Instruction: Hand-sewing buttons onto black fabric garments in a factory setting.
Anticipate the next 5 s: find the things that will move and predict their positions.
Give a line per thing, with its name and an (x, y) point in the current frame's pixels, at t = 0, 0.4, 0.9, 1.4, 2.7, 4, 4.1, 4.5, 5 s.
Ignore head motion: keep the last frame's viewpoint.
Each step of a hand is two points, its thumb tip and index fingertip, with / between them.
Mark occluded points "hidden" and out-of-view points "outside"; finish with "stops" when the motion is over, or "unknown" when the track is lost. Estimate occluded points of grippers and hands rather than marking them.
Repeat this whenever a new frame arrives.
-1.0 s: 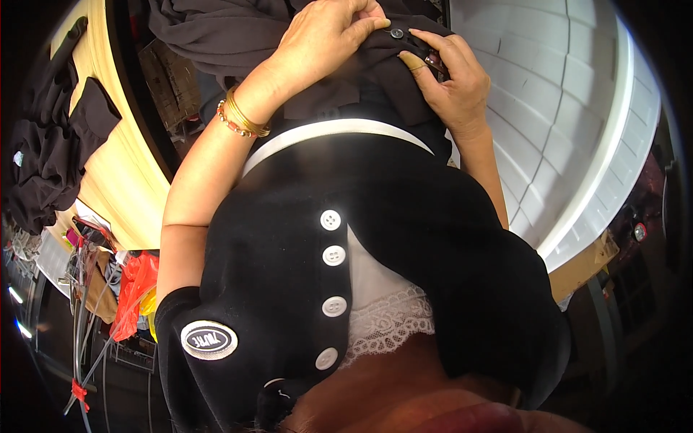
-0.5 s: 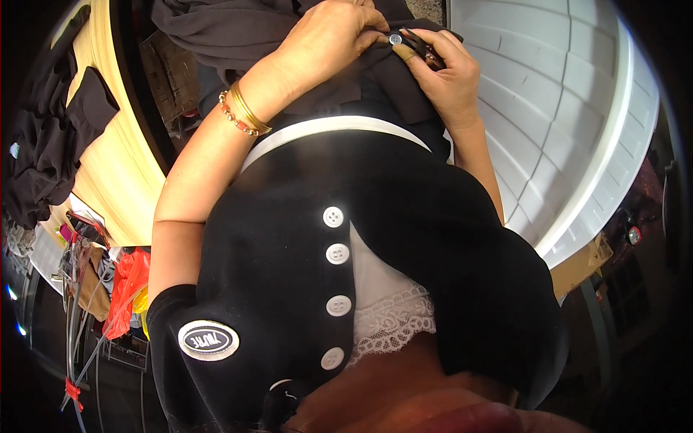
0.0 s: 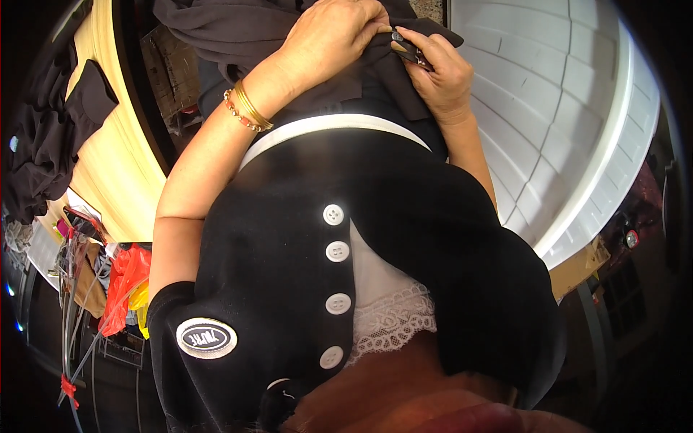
dark garment with buttons: (265, 30) (267, 30) (262, 32) (278, 41) (262, 32) (317, 99) (317, 100) (320, 98) (313, 93)
black thread snips: (415, 53) (425, 44) (426, 49) (434, 48) (397, 59) (380, 64) (378, 65) (377, 65) (391, 46)
left hand: (381, 25)/(377, 20) (385, 25)/(382, 20) (378, 29)/(375, 19) (376, 76)/(385, 67) (297, 68)/(295, 46) (306, 72)/(306, 56) (306, 73)/(306, 57) (312, 69)/(312, 51) (322, 57)/(296, 49)
right hand: (403, 52)/(400, 32) (403, 36)/(406, 29) (404, 40)/(407, 33) (399, 57)/(403, 45) (337, 70)/(330, 35) (371, 79)/(349, 38) (369, 79)/(346, 39) (369, 76)/(345, 42) (369, 63)/(361, 21)

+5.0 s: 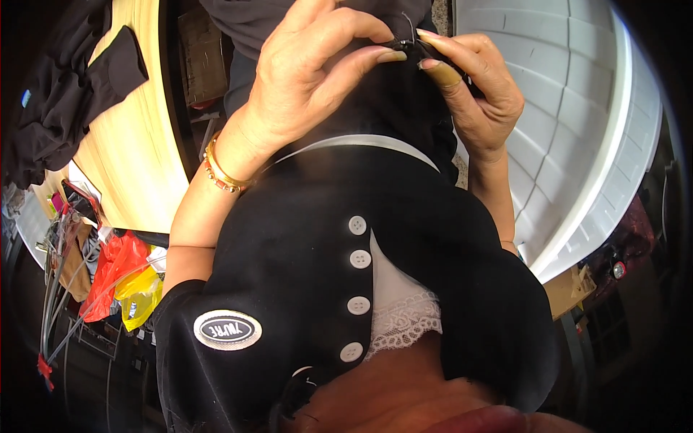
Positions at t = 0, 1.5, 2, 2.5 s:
dark garment with buttons: (384, 81) (379, 72) (383, 56) (384, 68)
black thread snips: (442, 58) (525, 63) (477, 38) (464, 36)
left hand: (393, 55)/(382, 42) (431, 19)/(439, 6) outside/(413, 3) outside/(425, 13)
right hand: (420, 69)/(424, 35) (475, 59)/(475, 48) (447, 43)/(468, 7) (442, 41)/(454, 8)

